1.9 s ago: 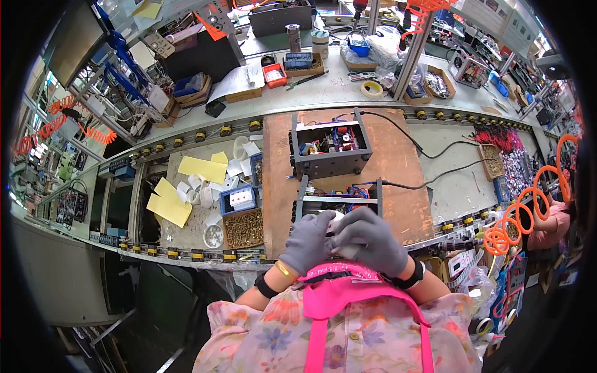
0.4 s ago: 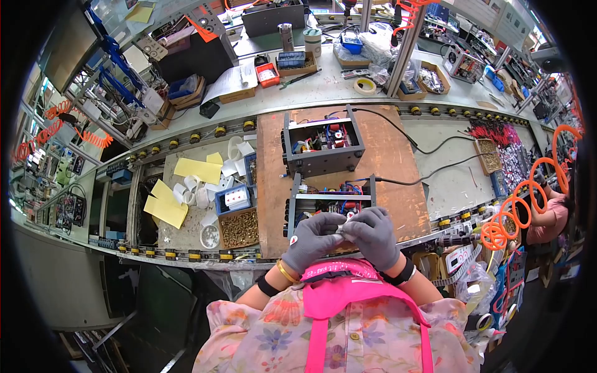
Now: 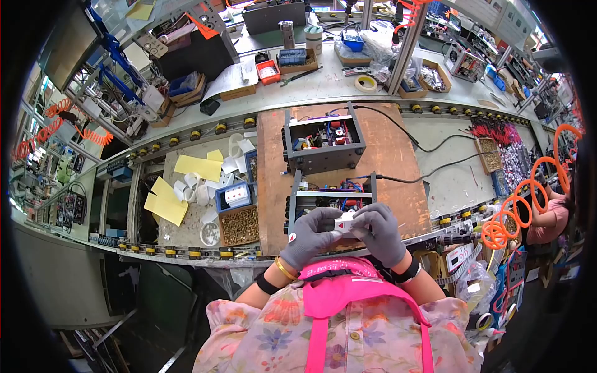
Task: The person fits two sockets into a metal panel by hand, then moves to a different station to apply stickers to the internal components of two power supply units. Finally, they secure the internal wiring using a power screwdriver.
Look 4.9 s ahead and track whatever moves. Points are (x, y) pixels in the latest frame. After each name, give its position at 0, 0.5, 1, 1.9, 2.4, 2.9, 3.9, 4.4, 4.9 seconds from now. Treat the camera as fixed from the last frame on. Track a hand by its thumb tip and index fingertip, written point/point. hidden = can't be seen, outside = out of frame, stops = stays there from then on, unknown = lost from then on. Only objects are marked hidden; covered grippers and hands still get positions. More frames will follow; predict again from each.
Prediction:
small white sticker backing strip: (345, 223) (342, 227) (284, 260) (232, 285) hidden hidden hidden hidden hidden
long barcode label strip: hidden hidden hidden hidden hidden (473, 263) (465, 267) (476, 277) (478, 287)
round sticker with red triangle: (351, 213) (350, 213) (322, 253) hidden hidden (318, 256) hidden hidden hidden
left hand: (340, 234)/(340, 213) (342, 236)/(341, 216) (333, 237)/(331, 228) (227, 292)/(226, 286) (249, 259)/(252, 258) (349, 278)/(354, 274) (430, 306)/(433, 299) (439, 297)/(456, 271) (460, 285)/(481, 281)
right hand: (352, 232)/(356, 222) (348, 233)/(346, 223) (338, 237)/(333, 232) (335, 214)/(329, 209) (337, 225)/(332, 220) (388, 268)/(390, 261) (433, 279)/(434, 279) (445, 285)/(445, 277) (438, 299)/(439, 290)

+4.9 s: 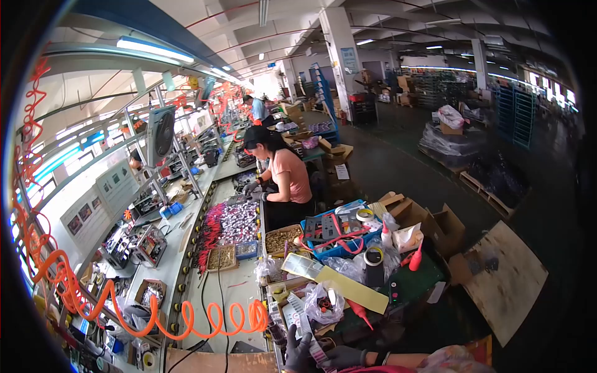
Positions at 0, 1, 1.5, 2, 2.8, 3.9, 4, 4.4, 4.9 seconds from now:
long barcode label strip: (306, 331) (304, 322) (310, 324) (318, 325) (312, 325) (319, 331) (309, 321) stops
small barcode sticker: hidden hidden hidden hidden hidden (332, 334) (336, 332) (322, 345) (304, 366)
small barcode sticker: hidden hidden hidden hidden hidden (337, 319) (338, 318) (322, 333) (302, 356)
round sticker with red triangle: hidden (276, 367) (288, 371) (295, 371) (298, 369) hidden hidden hidden hidden
left hand: (309, 344)/(302, 327) (306, 346)/(287, 328) (318, 355)/(304, 332) (327, 354)/(310, 331) (325, 350)/(319, 342) (315, 358)/(302, 342) (285, 368)/(268, 358) outside outside
right hand: (322, 364)/(317, 360) (315, 351)/(313, 351) (325, 348)/(320, 342) (325, 345)/(321, 324) (328, 348)/(326, 341) (341, 334)/(341, 321) (342, 333)/(342, 321) (330, 344)/(325, 333) (314, 365)/(305, 356)

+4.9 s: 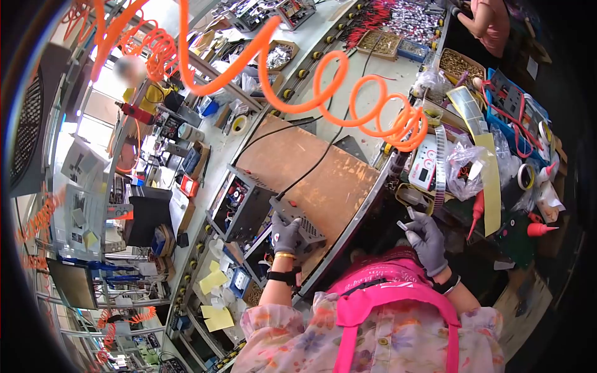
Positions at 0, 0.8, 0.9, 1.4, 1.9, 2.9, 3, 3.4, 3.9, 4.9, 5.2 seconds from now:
gray open power supply unit: (285, 244) (246, 255) (250, 253) (264, 245) (269, 241) (270, 243) (270, 242) (269, 241) (269, 238) (276, 228) (276, 228)
gray open power supply unit: (241, 205) (241, 205) (241, 205) (241, 205) (241, 205) (241, 205) (241, 205) (241, 205) (241, 205) (235, 208) (228, 205)
small barcode sticker: (402, 226) (245, 217) (242, 217) (257, 211) hidden hidden hidden hidden hidden hidden hidden
small barcode sticker: (410, 213) (241, 202) (236, 203) (251, 199) (255, 199) (252, 199) hidden hidden hidden (264, 163) (246, 175)
left hand: (297, 222)/(282, 211) (238, 255)/(233, 239) (243, 256)/(238, 238) (255, 249)/(248, 233) (258, 247)/(248, 231) (257, 247)/(248, 232) (257, 247)/(247, 232) (254, 248)/(246, 234) (288, 215)/(280, 203) (251, 180)/(245, 183) (218, 205)/(218, 201)
right hand: (410, 234)/(413, 216) (246, 217)/(252, 213) (246, 217)/(248, 212) (261, 210)/(264, 207) (263, 208)/(265, 204) (258, 210)/(262, 203) (259, 209)/(264, 200) (274, 201)/(263, 187) (312, 197)/(303, 182) (275, 172)/(269, 162) (258, 182)/(251, 173)

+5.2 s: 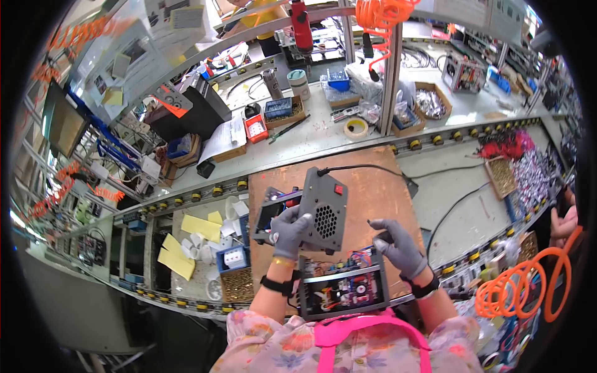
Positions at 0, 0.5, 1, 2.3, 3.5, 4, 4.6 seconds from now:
gray open power supply unit: (342, 287) (342, 287) (342, 287) (342, 287) (342, 287) (339, 295) (332, 295)
gray open power supply unit: (308, 213) (318, 222) (321, 224) (318, 226) (329, 210) (331, 214) (344, 219)
small barcode sticker: (369, 222) (330, 184) (330, 186) (329, 186) hidden hidden hidden
left hand: (308, 216)/(307, 206) (303, 233)/(300, 221) (305, 233)/(303, 220) (306, 233)/(303, 221) (320, 225)/(308, 199) (349, 221)/(349, 207) (304, 291)/(308, 277)
right hand: (377, 242)/(375, 224) (339, 185)/(340, 175) (334, 188)/(337, 176) (334, 188)/(337, 176) (377, 255)/(383, 236) (378, 304)/(389, 280) (368, 301)/(376, 280)

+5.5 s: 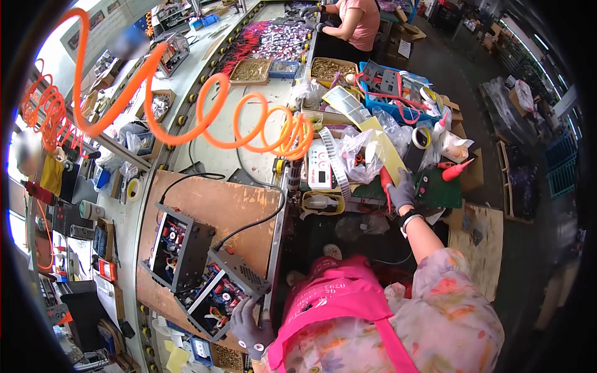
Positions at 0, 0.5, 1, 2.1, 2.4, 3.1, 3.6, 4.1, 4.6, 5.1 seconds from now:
yellow label sheet: (386, 151) (403, 159) (276, 255) (256, 323) (250, 324) (216, 350) (245, 319) (260, 311) stops
silver rectangular label: hidden hidden (275, 226) hidden hidden (214, 312) (236, 269) (232, 253) stops
round sticker with red triangle: (243, 344) (278, 302) hidden (233, 329) (226, 326) hidden hidden hidden hidden hidden
round sticker with red triangle: (258, 347) (294, 312) (260, 302) (250, 334) (242, 332) (226, 320) (216, 313) hidden hidden hidden
left hand: (265, 312)/(252, 302) (319, 270)/(308, 254) (284, 253)/(269, 240) (269, 302)/(250, 292) (265, 304)/(246, 293) (221, 302)/(237, 303) (237, 283)/(238, 279) (243, 296)/(247, 294) stops
right hand: (391, 183)/(399, 169) (407, 171)/(404, 166) (326, 266)/(314, 254) (257, 290)/(247, 285) (252, 291)/(243, 286) (243, 301)/(231, 304) (245, 260)/(242, 260) (234, 251)/(232, 252) stops

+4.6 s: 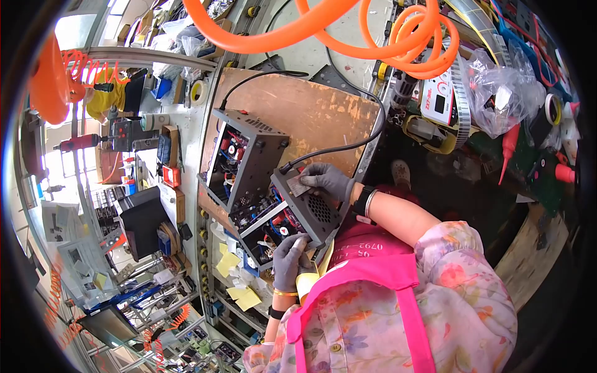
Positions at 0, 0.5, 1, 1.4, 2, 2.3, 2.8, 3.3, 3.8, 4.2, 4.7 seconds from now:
gray open power supply unit: (285, 220) (286, 218) (286, 217) (286, 215) (256, 224) (256, 224) (256, 224) (256, 224) (256, 224) (256, 224) hidden
yellow label sheet: (312, 278) (312, 278) (311, 277) (310, 277) (317, 269) (304, 241) (309, 254) (293, 238) (284, 273) (302, 236) (259, 188)
silver rectangular label: hidden hidden hidden hidden hidden (301, 220) (291, 236) (303, 177) (275, 197) (277, 171) hidden
round sticker with red triangle: hidden hidden hidden hidden hidden (243, 276) (261, 284) hidden hidden hidden hidden
left hand: (301, 240)/(307, 237) (301, 240)/(307, 237) (301, 240)/(306, 237) (301, 241)/(307, 237) (297, 226)/(288, 207) (299, 250)/(291, 227) (303, 243)/(289, 226) (269, 239)/(237, 210) (259, 204)/(294, 198) (272, 183)/(281, 186) (246, 153)/(245, 147)
right hand: (303, 179)/(303, 177) (301, 179)/(302, 179) (296, 183)/(300, 180) (315, 181)/(308, 160) (307, 232)/(298, 228) (308, 202)/(297, 189) (301, 231)/(285, 221) (308, 166)/(303, 165) (298, 196)/(276, 190) (281, 158)/(291, 164) (295, 123)/(292, 121)

